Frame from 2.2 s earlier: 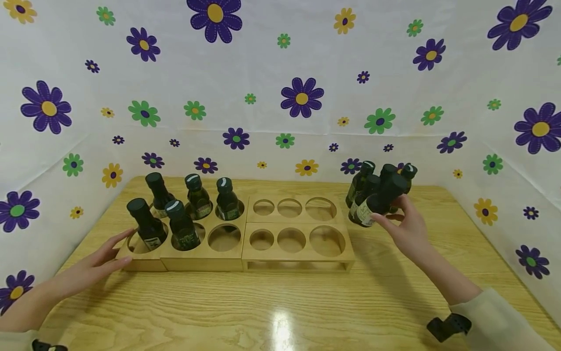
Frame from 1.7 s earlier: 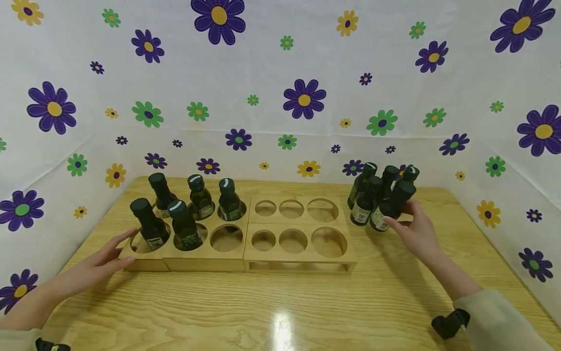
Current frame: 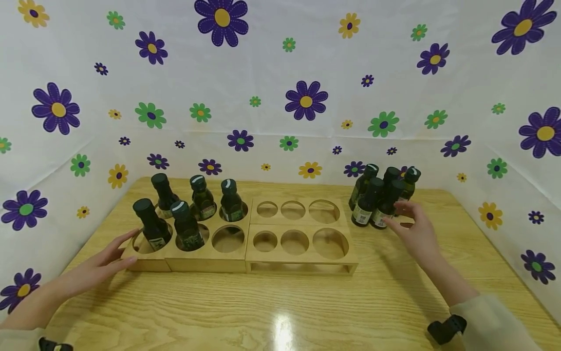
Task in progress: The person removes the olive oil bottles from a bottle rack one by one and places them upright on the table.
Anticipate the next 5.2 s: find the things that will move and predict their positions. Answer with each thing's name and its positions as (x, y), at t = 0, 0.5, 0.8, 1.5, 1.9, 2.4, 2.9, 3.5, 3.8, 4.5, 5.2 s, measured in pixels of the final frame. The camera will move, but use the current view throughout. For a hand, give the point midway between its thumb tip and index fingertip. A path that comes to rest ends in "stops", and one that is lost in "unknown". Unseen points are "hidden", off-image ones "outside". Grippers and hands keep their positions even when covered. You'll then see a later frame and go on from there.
green olive oil bottle with striped cap: (231, 202) (231, 202) (231, 202) (231, 202) (231, 201) (232, 201) (236, 195) (260, 184) (288, 189) (361, 195) (403, 210)
right hand: (386, 208) (318, 209) (276, 201) (239, 194) (235, 198) (235, 201) (240, 193) (264, 183) (291, 187) (364, 192) (403, 204)

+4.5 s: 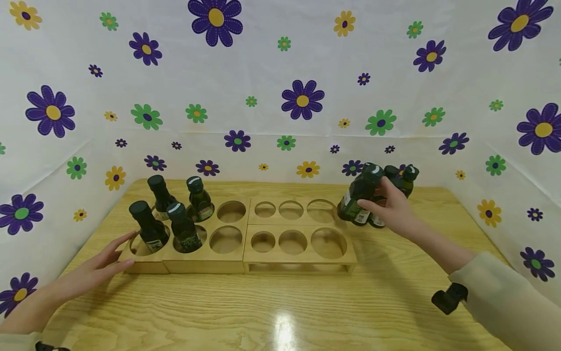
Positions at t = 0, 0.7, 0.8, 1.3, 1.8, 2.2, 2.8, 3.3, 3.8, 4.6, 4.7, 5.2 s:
green olive oil bottle with striped cap: (359, 194) (401, 209) (404, 211) (410, 209) (407, 205) stops
right hand: (361, 191) (401, 203) (404, 205) (408, 205) (406, 201) (408, 198) (388, 202) (294, 220) (230, 225) (195, 223) stops

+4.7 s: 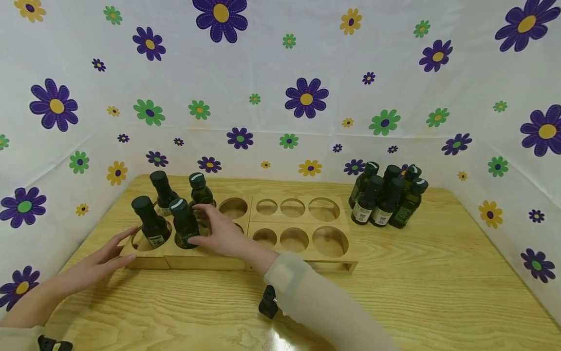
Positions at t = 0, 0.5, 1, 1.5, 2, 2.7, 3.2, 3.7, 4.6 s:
green olive oil bottle with striped cap: (185, 224) (185, 224) (192, 219) (205, 207) (269, 194) (362, 196) (388, 214) (378, 216) (374, 216)
right hand: (195, 221) (194, 221) (200, 215) (213, 206) (274, 195) (365, 197) (392, 212) (383, 214) (379, 213)

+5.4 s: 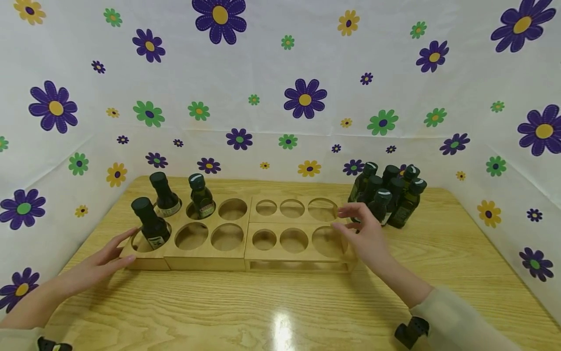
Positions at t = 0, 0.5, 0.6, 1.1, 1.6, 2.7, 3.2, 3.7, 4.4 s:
green olive oil bottle with striped cap: (202, 197) (202, 197) (202, 197) (202, 197) (202, 197) (204, 195) (204, 190) (215, 187) (276, 199)
right hand: (336, 215) (278, 205) (268, 204) (241, 190) (219, 190) (207, 198) (207, 190) (217, 184) (273, 198)

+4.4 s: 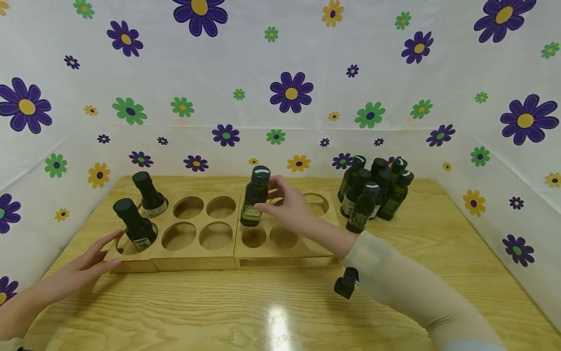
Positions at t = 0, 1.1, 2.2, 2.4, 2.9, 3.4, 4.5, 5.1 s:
green olive oil bottle with striped cap: (255, 197) (359, 212) (388, 212) (385, 211) stops
right hand: (261, 195) (363, 211) (391, 207) (388, 208) (385, 207) (387, 207) (325, 210) (262, 215)

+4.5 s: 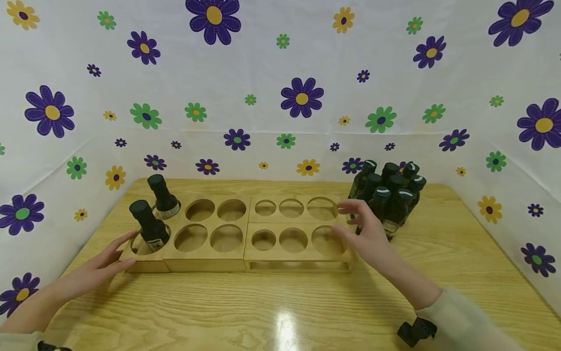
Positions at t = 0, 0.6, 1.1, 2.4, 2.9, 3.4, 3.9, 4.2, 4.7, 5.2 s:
dark olive oil bottle with white label: (150, 226) (150, 226) (150, 226) (150, 226) (150, 224) (148, 226) (151, 223) (153, 221) (177, 198) (243, 200)
right hand: (335, 214) (272, 217) (228, 221) (163, 223) (157, 224) (156, 229) (158, 225) (160, 218) (183, 200) (247, 202)

